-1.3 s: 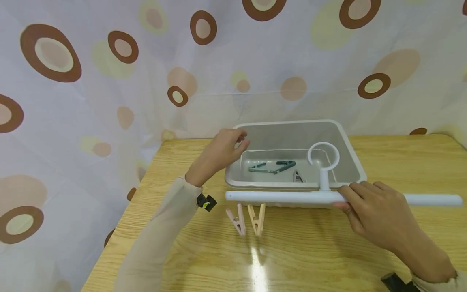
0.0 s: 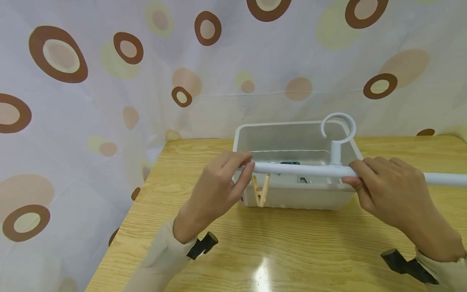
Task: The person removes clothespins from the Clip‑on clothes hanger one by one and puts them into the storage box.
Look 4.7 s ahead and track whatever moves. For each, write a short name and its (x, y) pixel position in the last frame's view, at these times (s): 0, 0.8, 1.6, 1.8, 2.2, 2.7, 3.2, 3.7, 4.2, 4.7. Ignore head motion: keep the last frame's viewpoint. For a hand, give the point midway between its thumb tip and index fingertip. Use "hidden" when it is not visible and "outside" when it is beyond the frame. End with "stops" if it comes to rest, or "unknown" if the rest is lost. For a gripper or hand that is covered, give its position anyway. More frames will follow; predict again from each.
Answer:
white clip-on clothes hanger: (336, 170) (332, 165) (327, 170) (327, 169) (330, 168) (329, 169) (332, 169) (337, 170) (342, 176) (345, 184)
pale orange clothespin: (261, 192) (265, 187) (248, 177) (248, 177) (251, 182) (255, 188) (256, 191) (254, 180) (246, 153) (250, 142)
pink clothespin: hidden (231, 179) (219, 176) (220, 176) (225, 176) (225, 180) (227, 180) (232, 188) (237, 196) (238, 199)
left hand: (257, 162) (268, 190) (255, 173) (255, 173) (259, 181) (260, 192) (261, 196) (259, 186) (254, 164) (255, 154)
right hand: (353, 174) (348, 168) (345, 175) (345, 174) (345, 170) (344, 170) (347, 170) (354, 172) (359, 177) (362, 185)

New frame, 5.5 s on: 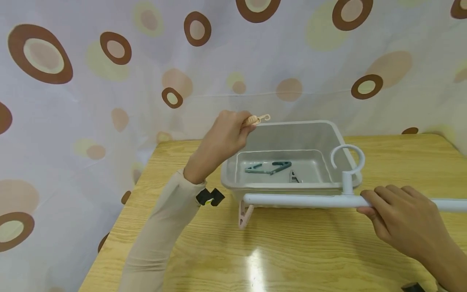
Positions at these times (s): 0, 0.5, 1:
white clip-on clothes hanger: (347, 200) (352, 207) (352, 210)
pale orange clothespin: (253, 120) (265, 108) (270, 109)
left hand: (259, 127) (268, 116) (272, 117)
right hand: (364, 202) (369, 209) (368, 211)

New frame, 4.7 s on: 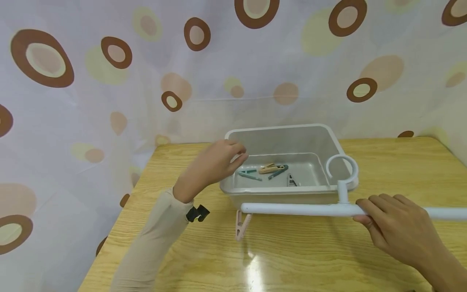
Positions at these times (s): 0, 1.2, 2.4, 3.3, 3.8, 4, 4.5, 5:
white clip-on clothes hanger: (343, 209) (336, 197) (330, 184) (341, 179) (338, 183) (339, 185) (345, 191) (346, 196)
pink clothespin: (241, 225) (234, 219) (233, 211) (230, 199) (221, 196) (218, 196) (222, 179) (236, 167)
left hand: (251, 157) (240, 189) (245, 205) (234, 201) (225, 198) (222, 196) (227, 183) (240, 169)
right hand: (359, 210) (350, 196) (344, 184) (353, 180) (352, 183) (354, 184) (359, 192) (362, 196)

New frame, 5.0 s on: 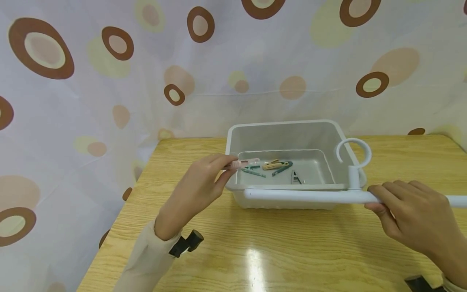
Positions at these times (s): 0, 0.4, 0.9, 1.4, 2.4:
white clip-on clothes hanger: (355, 196) (354, 201) (357, 207) (358, 214) (356, 222)
pink clothespin: (240, 164) (250, 152) (266, 135) (274, 127) (289, 119)
left hand: (244, 166) (252, 157) (269, 142) (276, 133) (288, 125)
right hand: (371, 196) (371, 200) (374, 207) (374, 214) (373, 221)

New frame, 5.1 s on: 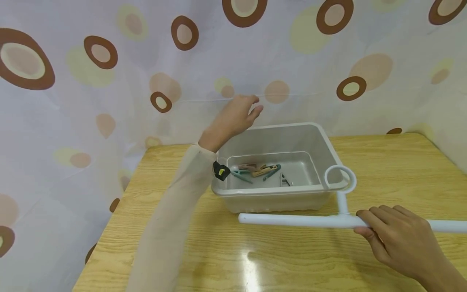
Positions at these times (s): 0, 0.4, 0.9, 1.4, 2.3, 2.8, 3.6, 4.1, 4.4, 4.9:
white clip-on clothes hanger: (343, 221) (340, 223) (338, 226) (340, 231) (336, 236) (333, 242) (328, 248) (323, 250) (322, 250) (318, 250)
left hand: (265, 107) (258, 124) (241, 150) stops
right hand: (359, 220) (356, 222) (352, 226) (355, 230) (351, 236) (347, 240) (343, 246) (338, 248) (336, 249) (331, 248)

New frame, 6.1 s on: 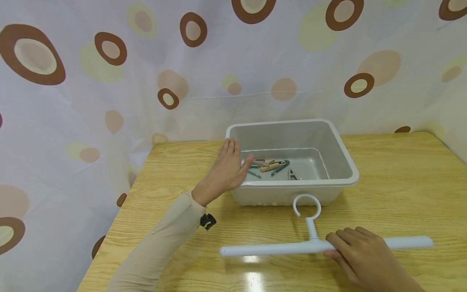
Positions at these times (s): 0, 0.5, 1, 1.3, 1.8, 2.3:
white clip-on clothes hanger: (314, 246) (310, 244) (305, 245) (299, 246) (293, 245) (289, 245)
right hand: (330, 245) (326, 245) (319, 246) (314, 246) (307, 245) (301, 246)

